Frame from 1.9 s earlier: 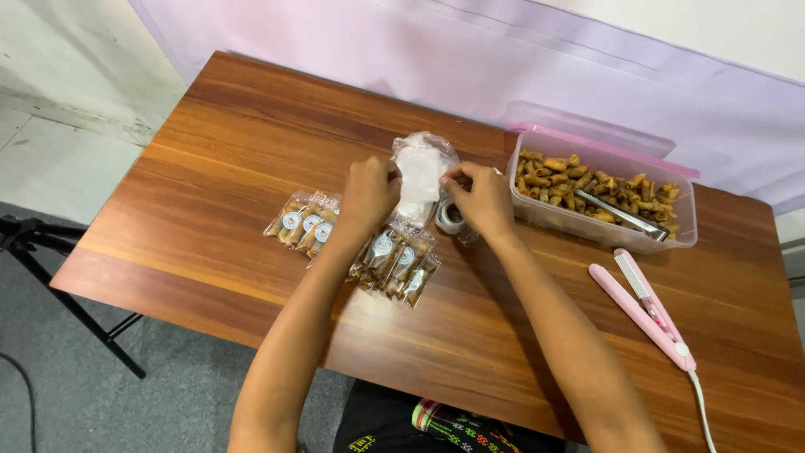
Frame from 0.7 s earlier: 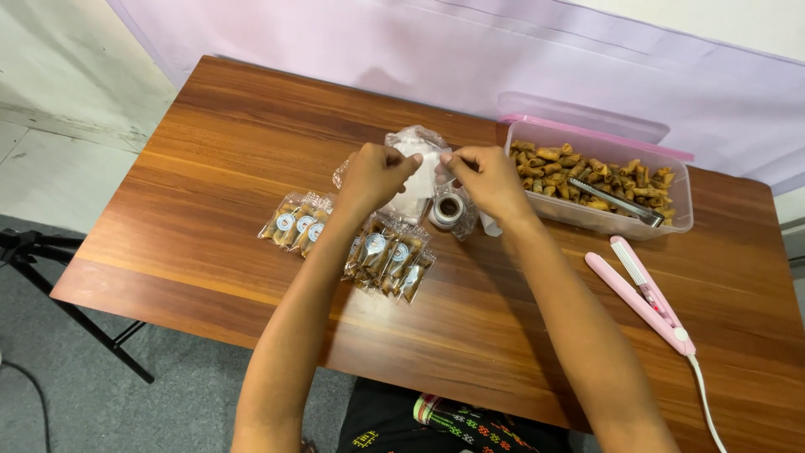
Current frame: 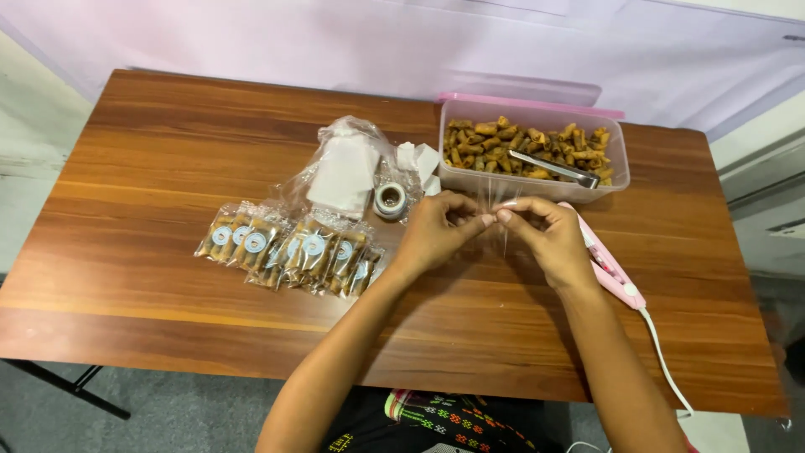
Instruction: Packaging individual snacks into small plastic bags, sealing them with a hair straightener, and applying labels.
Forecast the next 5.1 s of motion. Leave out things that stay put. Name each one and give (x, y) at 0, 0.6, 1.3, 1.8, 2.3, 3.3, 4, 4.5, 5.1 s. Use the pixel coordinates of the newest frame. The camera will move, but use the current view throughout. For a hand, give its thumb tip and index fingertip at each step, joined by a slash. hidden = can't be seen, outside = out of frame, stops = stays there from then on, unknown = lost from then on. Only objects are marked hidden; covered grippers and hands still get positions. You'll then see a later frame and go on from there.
small clear plastic bag: (496, 220) (484, 238) (482, 236) (482, 230) (490, 218) (488, 223) (496, 230) (497, 231) (497, 239)
left hand: (490, 225)/(484, 213) (485, 223)/(485, 212) (489, 226)/(483, 208) (486, 221)/(480, 198) (488, 220)/(490, 213) (484, 219)/(485, 213) (490, 225)/(493, 223) (490, 226)/(492, 222) (489, 234)/(491, 233)
right hand: (497, 209)/(500, 201) (495, 212)/(494, 204) (495, 216)/(505, 214) (493, 220)/(499, 213) (502, 217)/(500, 207) (496, 226)/(495, 217) (512, 229)/(510, 231) (514, 229)/(506, 231) (509, 234)/(511, 234)

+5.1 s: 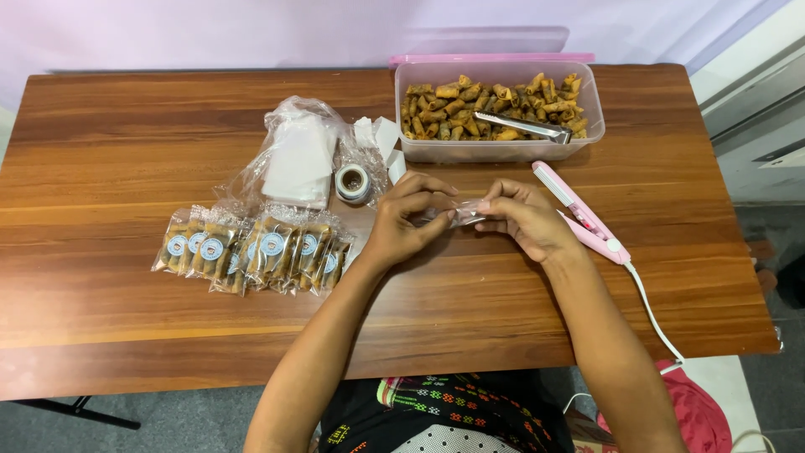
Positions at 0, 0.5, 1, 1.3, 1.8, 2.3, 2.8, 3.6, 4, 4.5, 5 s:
small clear plastic bag: (465, 213) (460, 213) (460, 215) (468, 209) (469, 203) (466, 200) (471, 189) (466, 171) (458, 168) (461, 163) (475, 167)
metal tongs: (522, 125) (522, 125) (522, 125) (522, 125) (522, 125) (522, 125) (522, 125) (524, 124) (532, 124) (564, 119) (640, 105)
left hand: (454, 209)/(456, 209) (455, 206)/(456, 201) (465, 216)/(461, 197) (467, 220)/(465, 197) (467, 212)/(467, 205) (460, 203)/(458, 193) (460, 194)/(458, 184) (461, 181)/(458, 172) (452, 177)/(449, 168) (454, 175)/(451, 166) (468, 178)/(465, 170)
right hand: (480, 205)/(482, 205) (473, 210)/(501, 203) (470, 208)/(484, 190) (474, 211)/(490, 183) (470, 209)/(483, 189) (475, 197)/(484, 183) (490, 185)/(500, 172) (545, 135)/(554, 123) (544, 131)/(556, 120) (585, 115)/(600, 106) (658, 105)/(672, 100)

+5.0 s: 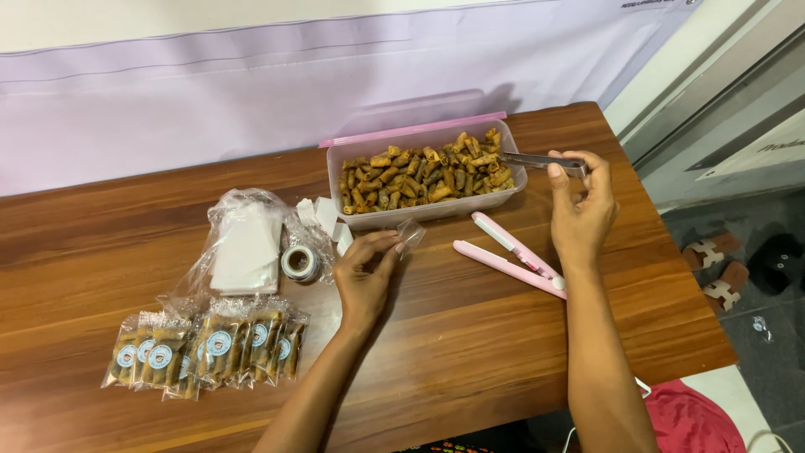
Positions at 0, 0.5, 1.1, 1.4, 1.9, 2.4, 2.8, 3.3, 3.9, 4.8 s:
small clear plastic bag: (407, 235) (410, 238) (407, 239) (397, 238) (389, 244) (390, 245) (389, 246) (394, 247) (399, 255) (404, 269)
metal tongs: (542, 161) (537, 160) (544, 160) (521, 175) (483, 209) (493, 226) (461, 229) (458, 222) (489, 224) (484, 233)
fried snack roll: hidden hidden (479, 156) (447, 177) (418, 231) (426, 237) (417, 232) (411, 234) (429, 244) (425, 262)
left hand: (403, 246)/(399, 240) (405, 248)/(401, 240) (403, 247)/(398, 241) (391, 248)/(386, 241) (386, 252)/(379, 243) (386, 253)/(379, 244) (385, 255)/(380, 246) (389, 254)/(384, 247) (394, 258)/(390, 251) (402, 274)/(399, 255)
right hand: (554, 162)/(565, 157) (553, 159)/(563, 152) (570, 156)/(577, 154) (552, 170)/(555, 168) (515, 202)/(515, 196) (505, 225)/(513, 202) (472, 239)/(472, 222) (466, 226)/(464, 211) (512, 213)/(511, 197) (503, 221)/(500, 203)

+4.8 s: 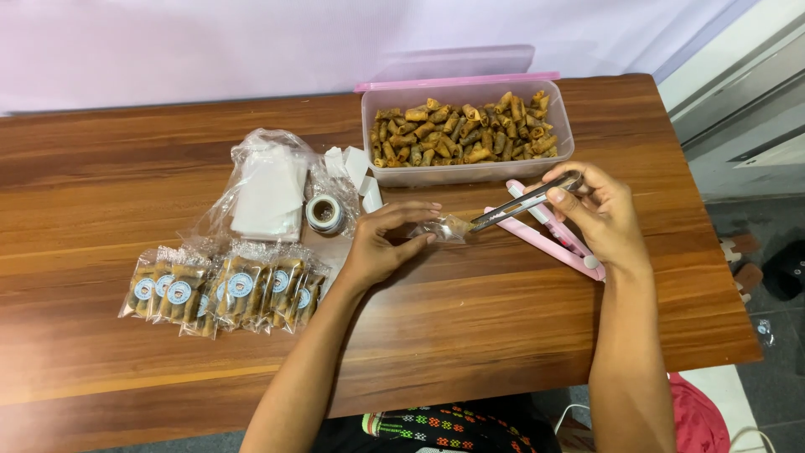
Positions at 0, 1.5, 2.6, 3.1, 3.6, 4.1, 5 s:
small clear plastic bag: (441, 229) (427, 214) (421, 208) (420, 204) (410, 197) stops
metal tongs: (526, 201) (469, 205) (468, 213) (476, 207) (519, 160) (549, 126) (519, 136)
fried snack roll: (459, 225) (409, 221) (407, 212) (404, 210) (394, 204) stops
left hand: (437, 235)/(438, 213) (401, 202)/(413, 178) (401, 202)/(398, 199) (399, 199)/(399, 199) (386, 193)/(385, 192) stops
right hand: (551, 189)/(549, 170) (498, 206)/(500, 186) (490, 217)/(491, 196) (500, 211)/(502, 190) (552, 163)/(555, 146) (571, 126)/(579, 112) (540, 139)/(547, 126)

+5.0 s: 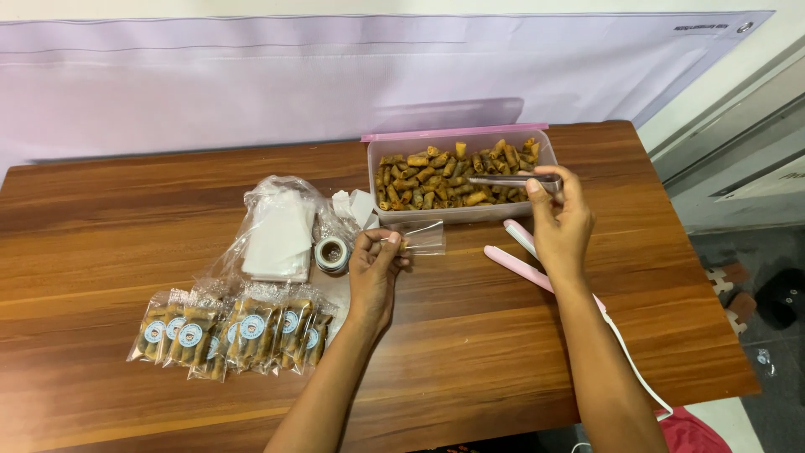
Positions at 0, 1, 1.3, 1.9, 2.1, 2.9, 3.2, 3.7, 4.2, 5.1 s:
small clear plastic bag: (418, 239) (418, 239) (418, 238) (417, 239) (418, 239) (429, 248) (433, 251) (422, 246) (423, 240) (419, 244)
metal tongs: (514, 181) (500, 171) (507, 172) (534, 213) (529, 228) (511, 233) (503, 236) (473, 237) (484, 227) (473, 234)
fried snack roll: hidden hidden (466, 179) (463, 226) (461, 244) (446, 249) (442, 253) (404, 244) stops
left hand: (397, 234)/(392, 233) (397, 235)/(393, 235) (397, 235)/(393, 235) (395, 234)/(391, 233) (397, 234)/(392, 233) (411, 241)/(401, 231) (419, 247)/(407, 231) (415, 243)/(411, 231) (414, 242)/(404, 227) (388, 236)/(403, 236)
right hand: (534, 184)/(540, 172) (519, 173)/(512, 155) (523, 175)/(522, 161) (565, 203)/(565, 190) (553, 219)/(553, 202) (532, 227)/(535, 210) (522, 230)/(523, 212) (497, 245)/(499, 220) (516, 233)/(517, 211) (506, 235)/(507, 215)

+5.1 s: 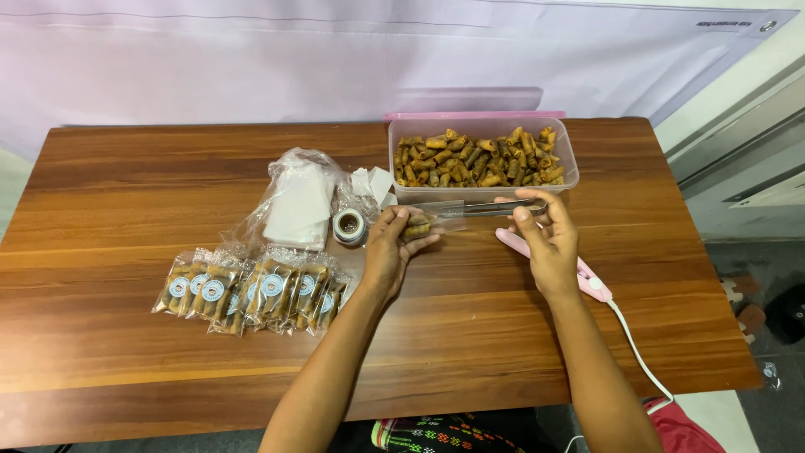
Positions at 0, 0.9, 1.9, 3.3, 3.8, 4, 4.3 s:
metal tongs: (487, 209) (507, 204) (517, 140) (540, 191) (522, 210) (522, 207) (514, 204)
fried snack roll: hidden hidden hidden (482, 205) (473, 233) (466, 236) (454, 226)
left hand: (404, 211)/(418, 211) (409, 209)/(411, 203) (411, 208)/(408, 206) (411, 207)/(403, 206) (421, 209)/(414, 205) (431, 213)/(423, 205) (427, 212)/(421, 208)
right hand: (519, 211)/(521, 192) (525, 209)/(533, 190) (520, 148)/(517, 132) (562, 172)/(567, 154) (537, 190)/(541, 171) (533, 187)/(538, 168) (529, 187)/(534, 170)

